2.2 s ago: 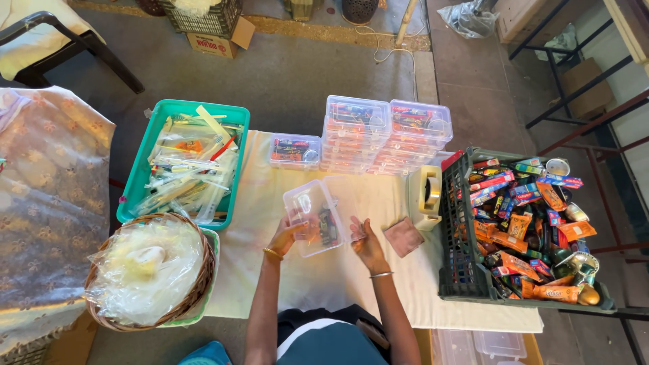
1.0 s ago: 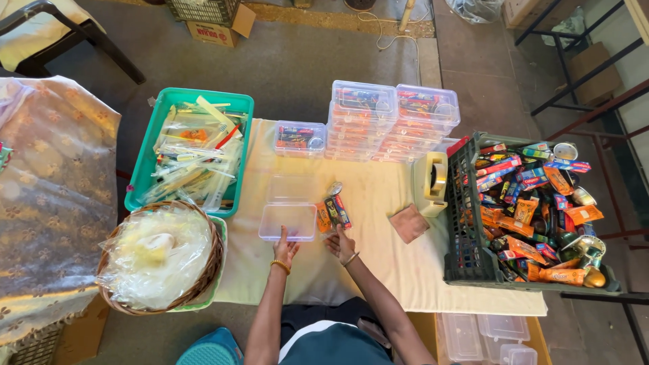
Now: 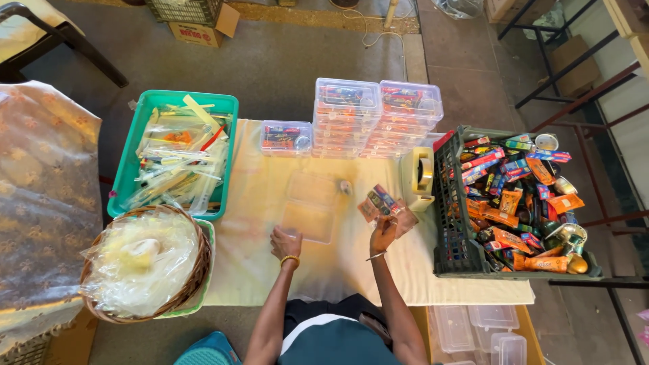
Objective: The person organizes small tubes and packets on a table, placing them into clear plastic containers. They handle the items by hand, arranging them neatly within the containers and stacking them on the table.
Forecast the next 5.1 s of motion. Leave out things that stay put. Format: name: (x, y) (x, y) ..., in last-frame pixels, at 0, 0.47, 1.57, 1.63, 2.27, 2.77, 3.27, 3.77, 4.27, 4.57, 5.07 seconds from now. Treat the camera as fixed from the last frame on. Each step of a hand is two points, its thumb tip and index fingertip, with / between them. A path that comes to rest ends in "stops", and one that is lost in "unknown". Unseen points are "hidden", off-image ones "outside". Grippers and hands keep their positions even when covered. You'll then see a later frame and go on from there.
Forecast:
clear plastic box with hinged lid: (307, 220) (324, 226) stops
clear packet of toiletry tubes: (379, 206) (329, 213) (322, 227) (323, 228) (321, 227) (321, 229) (322, 232) (322, 230) (320, 224) stops
small round foil-lidded cup: (345, 187) (345, 187) (345, 187) (345, 187) (345, 187) (345, 187) (345, 187) (345, 187) (353, 184) (358, 197) (345, 226)
left hand: (300, 232)/(275, 225) (297, 229)/(292, 225) (306, 234)/(321, 218) (306, 235)/(320, 219) (304, 233)/(316, 217) (303, 234)/(312, 218) (306, 235)/(313, 222) (306, 244)/(310, 221) (337, 257)/(342, 244) (335, 256)/(343, 248) (331, 252)/(339, 245)
right hand: (382, 215)/(384, 216) (349, 217)/(350, 216) (334, 234)/(339, 230) (332, 236)/(343, 226) (328, 237)/(331, 219) (330, 247)/(330, 219) (337, 248)/(331, 221) (338, 235)/(337, 221) (357, 195)/(346, 177) (363, 208)/(360, 198) (347, 224)/(355, 223)

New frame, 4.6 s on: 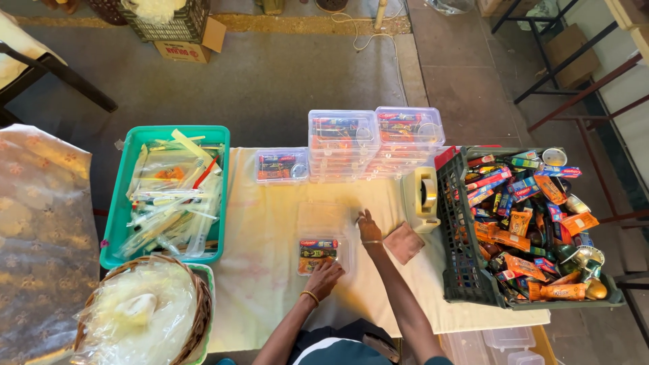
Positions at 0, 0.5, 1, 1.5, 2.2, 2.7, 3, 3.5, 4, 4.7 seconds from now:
clear plastic box with hinged lid: (322, 254) (322, 254) (322, 254) (322, 254) (326, 249) (322, 243) (320, 245) (312, 236) (308, 126) (348, 117)
clear packet of toiletry tubes: (317, 254) (319, 255) (319, 255) (319, 255) (319, 255) (314, 245) (312, 247) (306, 237) (298, 128) (338, 116)
small round foil-lidded cup: (357, 217) (345, 250) (344, 259) (341, 259) (341, 259) (337, 249) (335, 251) (330, 242) (319, 132) (360, 123)
left hand: (337, 281)/(344, 272) (332, 278)/(340, 269) (331, 278)/(344, 259) (333, 275)/(345, 262) (332, 268)/(329, 259) (295, 255)/(286, 249) (296, 257)/(292, 255) (289, 248)/(284, 244) (272, 155)/(273, 155) (325, 126)/(313, 127)
right hand: (363, 225)/(359, 215) (347, 246)/(355, 244) (343, 258)/(357, 253) (353, 229)/(358, 224) (360, 227)/(354, 225) (348, 244)/(351, 242) (345, 249)/(348, 245) (358, 244)/(351, 249) stops

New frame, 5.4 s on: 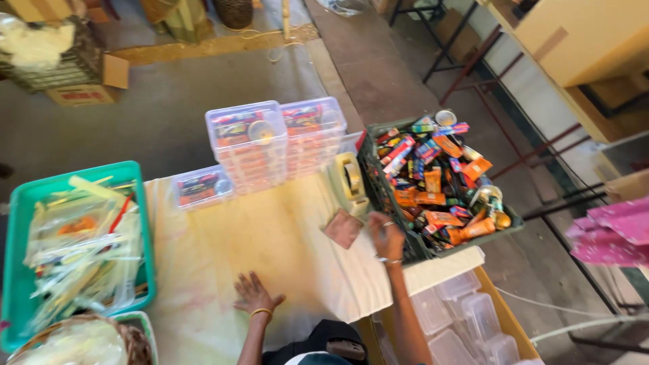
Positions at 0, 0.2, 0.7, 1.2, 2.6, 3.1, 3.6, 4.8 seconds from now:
left hand: (287, 296)/(249, 269) (289, 301)/(250, 270) (294, 298)/(252, 267) (298, 298)/(257, 266) (292, 306)/(252, 273) (293, 305)/(253, 275) (295, 307)/(254, 275) (293, 302)/(258, 271)
right hand: (373, 222)/(374, 214) (431, 189)/(434, 179) (416, 184)/(426, 171) (410, 173)/(423, 162) (296, 269)/(315, 255) (397, 183)/(402, 178) (391, 171)/(397, 181) (303, 256)/(309, 241)

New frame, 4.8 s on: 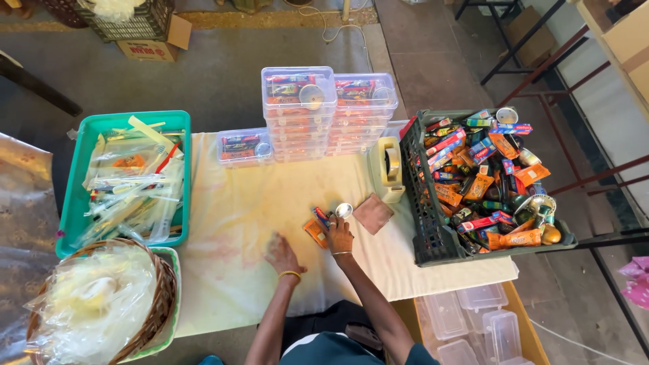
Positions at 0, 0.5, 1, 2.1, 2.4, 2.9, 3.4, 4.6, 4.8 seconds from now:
small red and blue toothpaste carton: (321, 216) (331, 216) (302, 235) (308, 231) (310, 235) (314, 241) (280, 222) (304, 217) (307, 212)
pinkish-brown square cloth: (373, 213) (373, 213) (375, 211) (315, 221) (318, 231) (321, 246) (288, 231) (330, 223) (316, 219)
left hand: (308, 270)/(281, 234) (324, 226)/(319, 217) (307, 242)/(308, 242) (300, 230)/(305, 240) (293, 223)/(304, 234) (305, 232)/(306, 230) (272, 207)/(269, 212) (297, 225)/(293, 218) (302, 223)/(294, 215)
right hand: (325, 229)/(333, 215) (331, 228)/(340, 219) (361, 222)/(368, 218) (312, 229)/(306, 218) (302, 237)/(298, 223) (320, 228)/(316, 235) (282, 236)/(291, 219) (334, 214)/(317, 211) (331, 210)/(313, 205)

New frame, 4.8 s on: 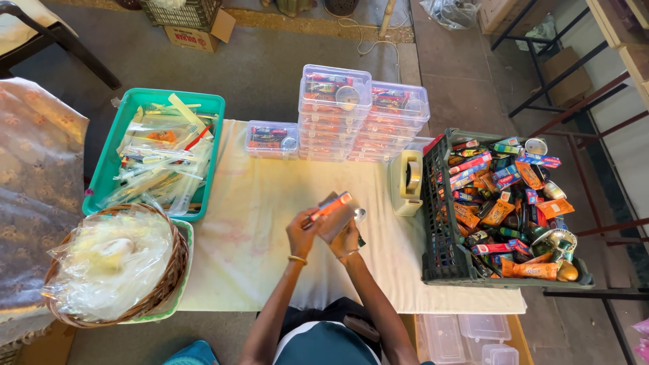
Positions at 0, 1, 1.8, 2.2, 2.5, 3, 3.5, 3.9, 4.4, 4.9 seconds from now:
small red and blue toothpaste carton: (329, 209) (330, 235) (334, 220) (328, 216) (318, 208) (318, 203) (335, 232) (329, 229) (334, 226) (341, 221)
pinkish-brown square cloth: (335, 218) (347, 216) (340, 224) (343, 225) (336, 222) (317, 219) (350, 217) (349, 220) (340, 224) (344, 220)
left hand: (323, 218)/(317, 209) (323, 229)/(326, 230) (328, 224)/(329, 210) (324, 217)/(321, 213) (326, 224)/(327, 219) (323, 232)/(316, 221) (338, 247)/(334, 236) (312, 221)/(318, 229) (329, 242)/(331, 231) (325, 235)/(323, 231)
right hand: (352, 210)/(335, 203) (338, 210)/(336, 216) (348, 211)/(335, 218) (347, 211)/(334, 216) (333, 220)/(340, 212) (324, 225)/(321, 204) (343, 208)/(340, 215) (355, 205)/(352, 203) (349, 208)/(339, 220) (362, 209)/(343, 213)

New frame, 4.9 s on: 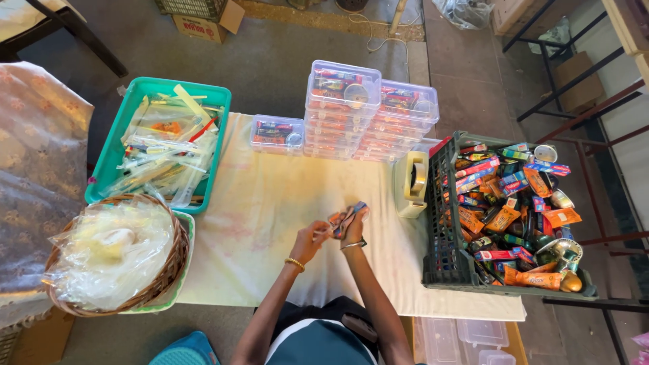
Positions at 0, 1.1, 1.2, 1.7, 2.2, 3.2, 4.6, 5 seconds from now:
small red and blue toothpaste carton: (346, 218) (349, 219) (341, 227) (331, 232) (342, 221) (332, 230) (341, 229) (341, 213)
left hand: (330, 232)/(328, 227) (333, 242)/(335, 225) (331, 239)/(332, 225) (322, 227)/(328, 236) (330, 242)/(334, 230) (326, 236)/(320, 238) (332, 237)/(338, 247) (337, 243)/(327, 247)
right hand: (368, 206)/(349, 210) (342, 211)/(338, 216) (347, 208)/(344, 212) (350, 211)/(344, 219) (343, 212)/(337, 216) (347, 211)/(345, 222) (351, 205)/(348, 214) (334, 209)/(335, 220)

